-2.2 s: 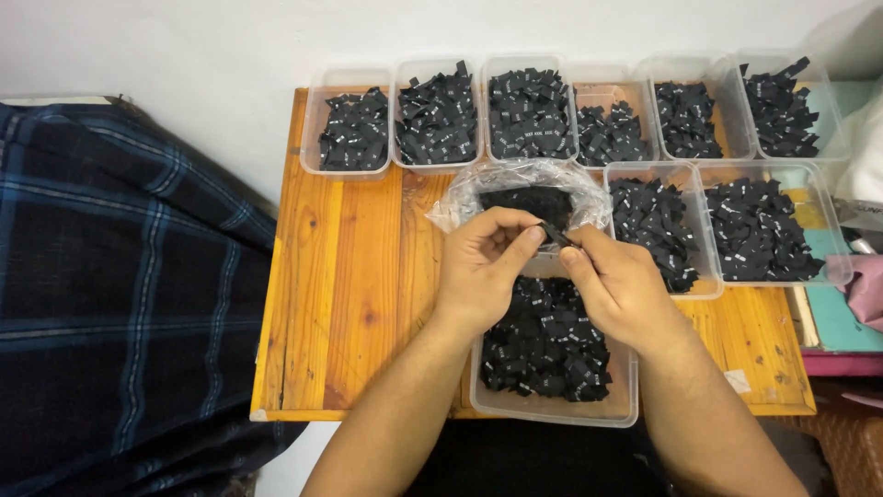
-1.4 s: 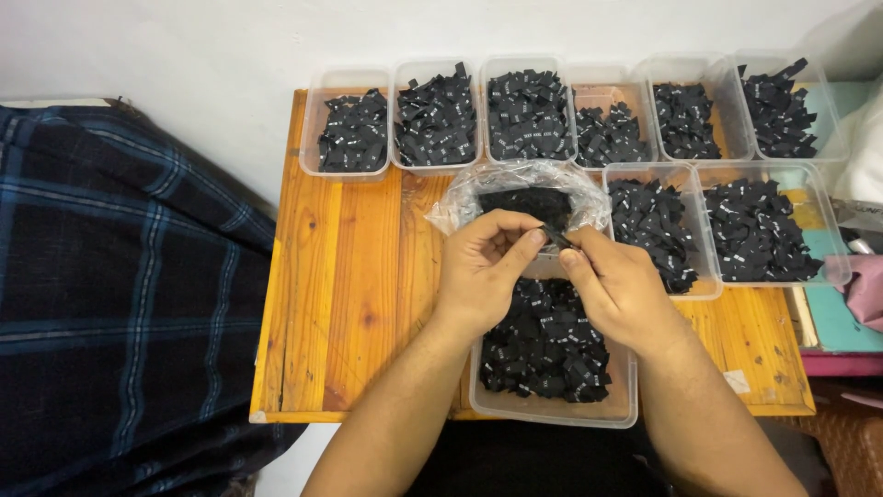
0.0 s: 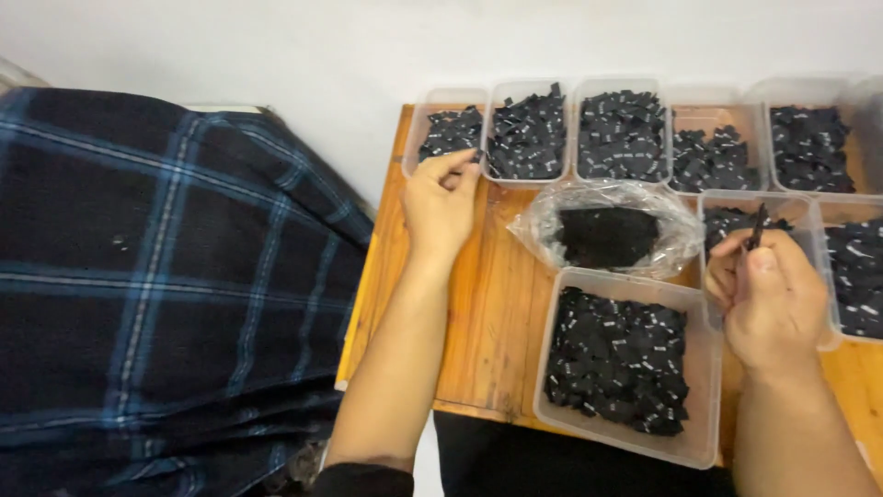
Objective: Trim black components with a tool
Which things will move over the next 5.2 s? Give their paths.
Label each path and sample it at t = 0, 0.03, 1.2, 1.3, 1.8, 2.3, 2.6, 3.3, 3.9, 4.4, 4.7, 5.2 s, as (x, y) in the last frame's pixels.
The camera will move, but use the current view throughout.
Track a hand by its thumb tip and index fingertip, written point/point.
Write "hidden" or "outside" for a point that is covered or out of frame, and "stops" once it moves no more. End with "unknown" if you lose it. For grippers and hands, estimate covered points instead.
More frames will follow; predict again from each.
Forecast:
pink-handled thread snips: (752, 244) (752, 245) (707, 245) (705, 261) (668, 261) (681, 259) (686, 257) (700, 253) (699, 257) (709, 297) (727, 282) (730, 275)
small black fabric label: hidden hidden hidden hidden hidden hidden hidden hidden hidden (655, 301) (664, 290) (672, 274)
left hand: (472, 167)/(475, 153) (465, 166)/(469, 152) (447, 157)/(455, 144) (476, 162)/(487, 143) (622, 279)/(657, 237) (625, 317)/(622, 314) (610, 340)/(605, 355) (608, 341)/(603, 348) (622, 350)/(638, 348) (655, 317)/(663, 279) (655, 303)/(666, 270) (667, 282)/(679, 266)
right hand: (758, 248)/(720, 256) (756, 248)/(719, 255) (715, 254)/(698, 235) (692, 269)/(708, 236) (653, 269)/(668, 248) (663, 262)/(681, 242) (664, 258)/(683, 239) (683, 257)/(694, 236) (683, 261)/(689, 237) (661, 302)/(663, 287) (673, 282)/(677, 276) (679, 269)/(679, 268)

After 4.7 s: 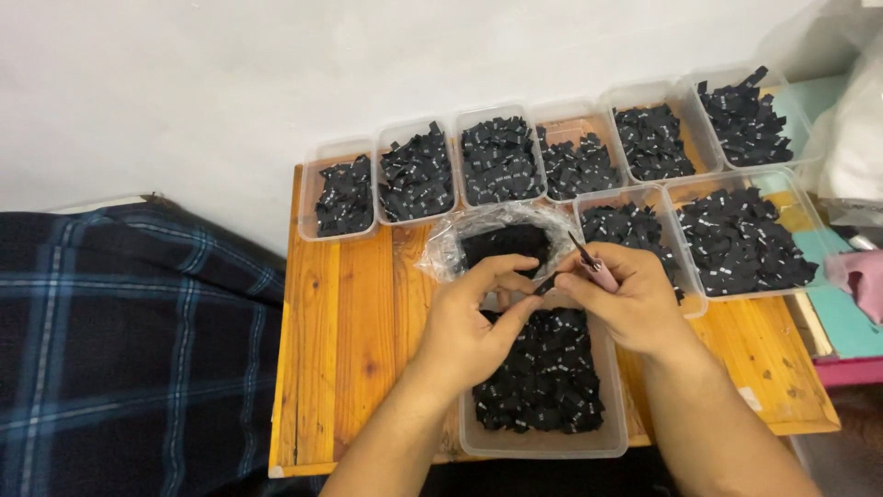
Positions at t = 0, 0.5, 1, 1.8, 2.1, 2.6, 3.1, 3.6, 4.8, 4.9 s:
pink-handled thread snips: (595, 266) (595, 260) (578, 268) (557, 288) (555, 291) (553, 291) (548, 290) (544, 281) (569, 275) (565, 278)
small black fabric label: (545, 286) (548, 270) (530, 265) (526, 276) (528, 278) (527, 278) (521, 275) (519, 268) (510, 271) (511, 270)
left hand: (537, 300)/(537, 269) (543, 279)/(547, 263) (523, 265)/(529, 257) (525, 278)/(524, 270) (528, 283)/(528, 273) (528, 283)/(528, 275) (522, 281)/(522, 274) (515, 275)/(517, 267) (506, 273)/(504, 263) (508, 273)/(506, 264)
right hand: (554, 277)/(556, 270) (555, 264)/(556, 263) (586, 267)/(557, 277) (559, 294)/(547, 299) (555, 294)/(550, 305) (559, 297)/(553, 308) (553, 293)/(551, 310) (554, 286)/(548, 302) (564, 284)/(548, 279) (569, 281)/(544, 283)

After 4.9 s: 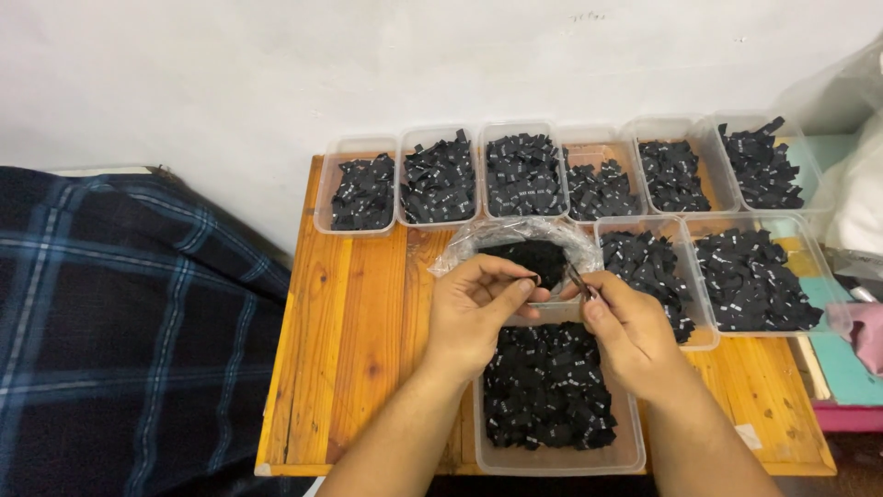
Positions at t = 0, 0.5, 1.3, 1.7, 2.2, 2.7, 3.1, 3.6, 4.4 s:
pink-handled thread snips: (588, 291) (600, 298) (589, 269) (567, 262) (560, 280) (558, 278) (554, 277) (554, 275) (612, 249)
small black fabric label: (534, 279) (558, 297) (554, 268) (533, 251) (541, 266) (538, 265) (536, 263) (535, 264) hidden
left hand: (531, 282)/(529, 272) (556, 303)/(543, 290) (551, 277)/(552, 261) (530, 258)/(530, 248) (539, 272)/(539, 266) (538, 272)/(539, 268) (535, 269)/(535, 268) (536, 270)/(537, 269) (528, 265)/(522, 247)
right hand: (593, 295)/(565, 294) (569, 306)/(568, 298) (561, 280)/(560, 272) (573, 270)/(555, 279) (565, 285)/(557, 295) (563, 284)/(557, 298) (559, 283)/(552, 295) (561, 279)/(556, 295) (575, 263)/(575, 258)

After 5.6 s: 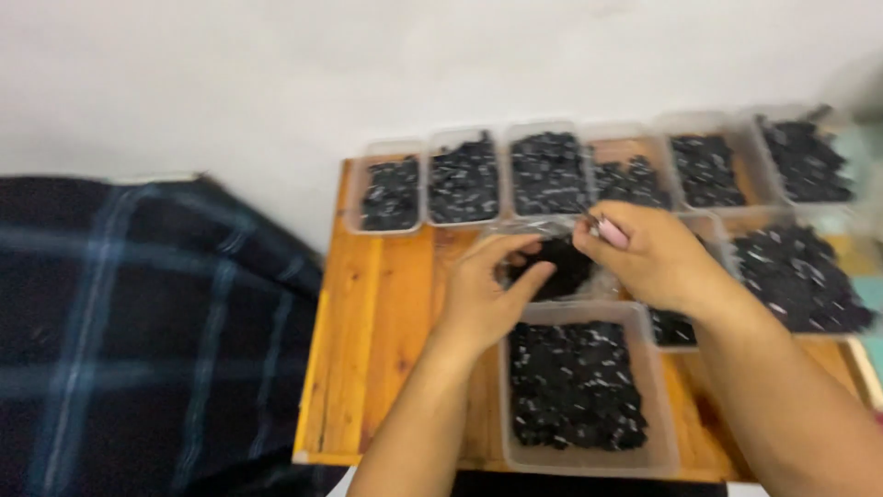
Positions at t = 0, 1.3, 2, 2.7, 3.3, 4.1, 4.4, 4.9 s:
pink-handled thread snips: (606, 228) (657, 236) (646, 246) (627, 273) (615, 270) (595, 275) stops
left hand: (548, 264)/(542, 241) (544, 346)/(556, 355) (567, 345)/(582, 343) (559, 270)/(552, 254) (572, 274)/(573, 261) (561, 263)/(561, 254) (562, 267)/(564, 259) (562, 270)/(565, 262)
right hand: (577, 235)/(588, 249) (633, 228)/(614, 227) (619, 239)/(609, 237) (584, 280)/(582, 275) (584, 267)/(570, 273) (593, 275)/(593, 291) (592, 275)/(595, 297) (601, 278)/(595, 300)

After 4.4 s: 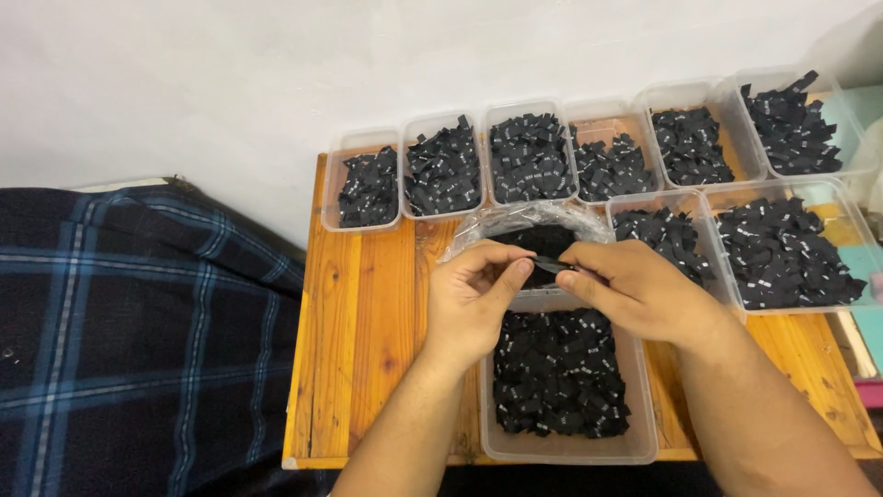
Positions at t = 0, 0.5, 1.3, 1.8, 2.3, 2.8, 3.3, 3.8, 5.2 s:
pink-handled thread snips: (566, 268) (568, 269) (567, 279) (567, 274) (564, 271) (562, 271) (560, 266) (559, 268) (582, 259)
right hand: (561, 267)/(568, 287) (570, 269)/(568, 290) (564, 277)/(564, 302) (567, 270)/(566, 299) (561, 268)/(573, 293) (558, 265)/(567, 293) (559, 262)/(565, 291) (556, 267)/(563, 290) (560, 274)/(555, 265)

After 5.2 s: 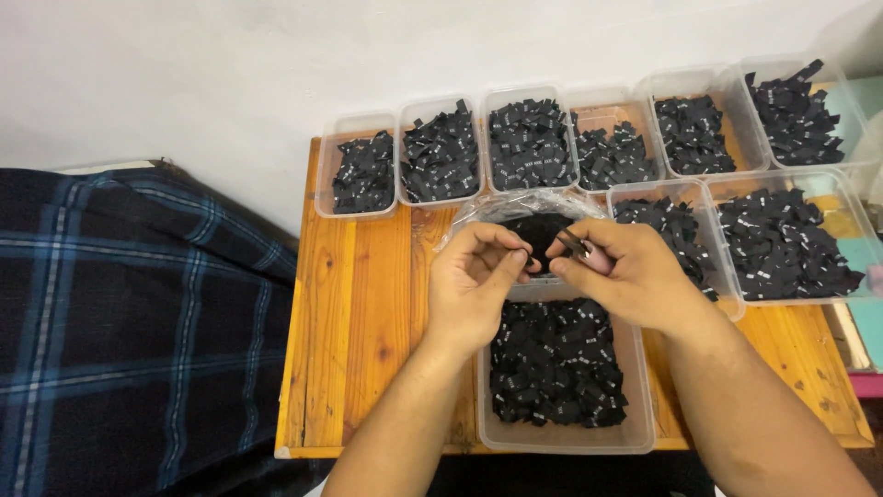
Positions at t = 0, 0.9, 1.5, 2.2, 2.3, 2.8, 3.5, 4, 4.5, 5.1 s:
pink-handled thread snips: (585, 251) (591, 251) (551, 250) (546, 257) (546, 257) (545, 257) (540, 256) (593, 242) (635, 217) (811, 214)
small black fabric label: (531, 255) (549, 261) (525, 245) (523, 248) (523, 248) (523, 248) (520, 247) (542, 253) hidden hidden
left hand: (523, 251)/(518, 243) (544, 268)/(541, 252) (517, 249)/(508, 231) (520, 253)/(507, 235) (520, 253)/(507, 235) (520, 253)/(506, 237) (518, 251)/(503, 237) (533, 260)/(521, 238) (577, 311)/(575, 306) (535, 355)/(556, 367)
right hand: (563, 266)/(557, 257) (560, 262)/(557, 256) (559, 242)/(546, 273) (550, 257)/(547, 278) (550, 257)/(547, 278) (549, 256)/(547, 280) (549, 254)/(553, 287) (562, 259)/(561, 250) (589, 229)/(593, 226) (778, 234)/(792, 248)

